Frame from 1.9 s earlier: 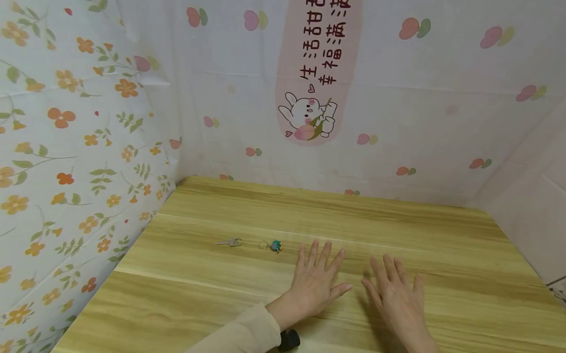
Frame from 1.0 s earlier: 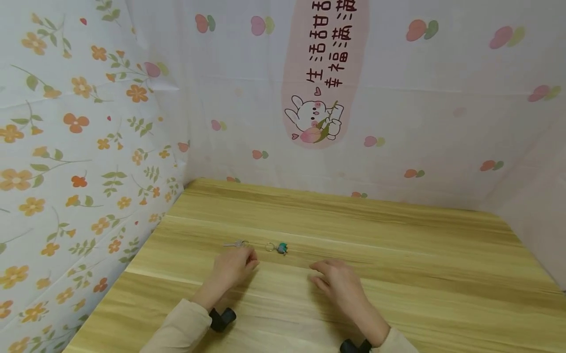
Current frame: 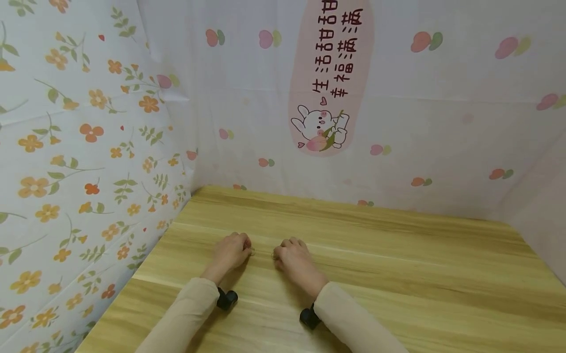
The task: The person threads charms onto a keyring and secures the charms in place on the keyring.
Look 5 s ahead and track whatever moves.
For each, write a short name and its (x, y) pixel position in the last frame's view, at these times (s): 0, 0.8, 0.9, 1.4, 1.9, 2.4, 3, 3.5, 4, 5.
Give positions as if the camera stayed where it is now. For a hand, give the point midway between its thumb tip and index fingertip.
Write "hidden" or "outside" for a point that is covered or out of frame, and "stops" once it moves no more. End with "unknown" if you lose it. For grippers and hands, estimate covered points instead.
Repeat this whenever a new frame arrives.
silver key on a keyring: (251, 252) (254, 254) (255, 254) (259, 252) (287, 262) (316, 279) (320, 285) (322, 289) (323, 288) (331, 294)
teal charm with metal clasp: hidden hidden hidden (274, 253) (304, 266) (338, 276) (343, 285) (340, 289) (337, 304) (354, 294)
left hand: (253, 252) (253, 253) (254, 253) (259, 254) (288, 256) (316, 273) (322, 276) (324, 279) (325, 277) (336, 287)
right hand: (278, 264) (284, 261) (284, 263) (280, 258) (302, 251) (325, 274) (331, 281) (331, 282) (334, 281) (342, 286)

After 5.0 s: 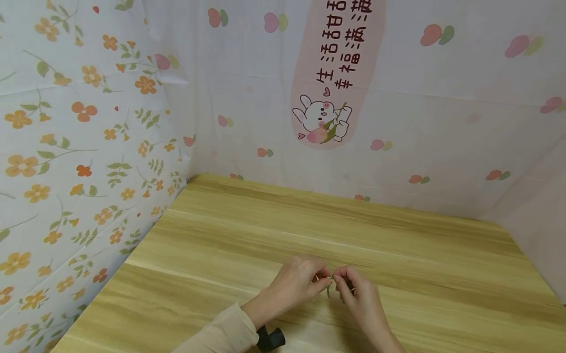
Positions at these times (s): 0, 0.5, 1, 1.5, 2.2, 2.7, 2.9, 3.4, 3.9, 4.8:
silver key on a keyring: (328, 288) (325, 291) (326, 291) (329, 295) (326, 298) (327, 296) (329, 299) (329, 298) (328, 300) (330, 302)
left hand: (332, 281) (334, 284) (334, 284) (332, 292) (332, 293) (333, 291) (333, 293) (335, 292) (335, 296) (338, 297)

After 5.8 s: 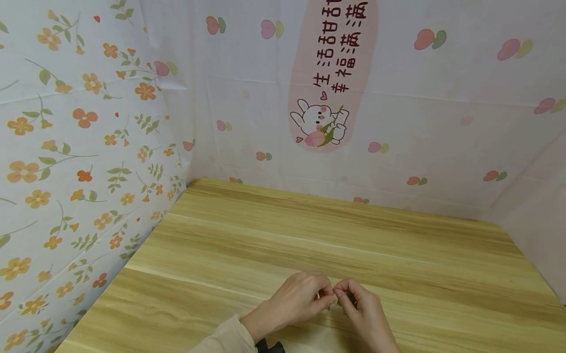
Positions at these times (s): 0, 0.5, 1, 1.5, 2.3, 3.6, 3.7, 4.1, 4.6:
silver key on a keyring: (329, 306) (334, 302) (329, 305) (331, 304) (331, 306) (332, 306) (331, 307) (330, 297) (328, 281)
left hand: (336, 303) (336, 300) (337, 301) (337, 300) (338, 300) (339, 301) (339, 300) (336, 286) (331, 277)

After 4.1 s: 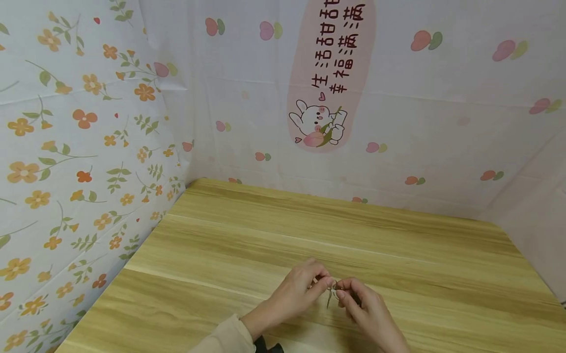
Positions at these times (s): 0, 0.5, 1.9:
silver key on a keyring: (329, 296) (327, 280) (318, 289)
teal charm with metal clasp: (356, 299) (355, 296) (345, 294)
left hand: (335, 285) (330, 276) (317, 290)

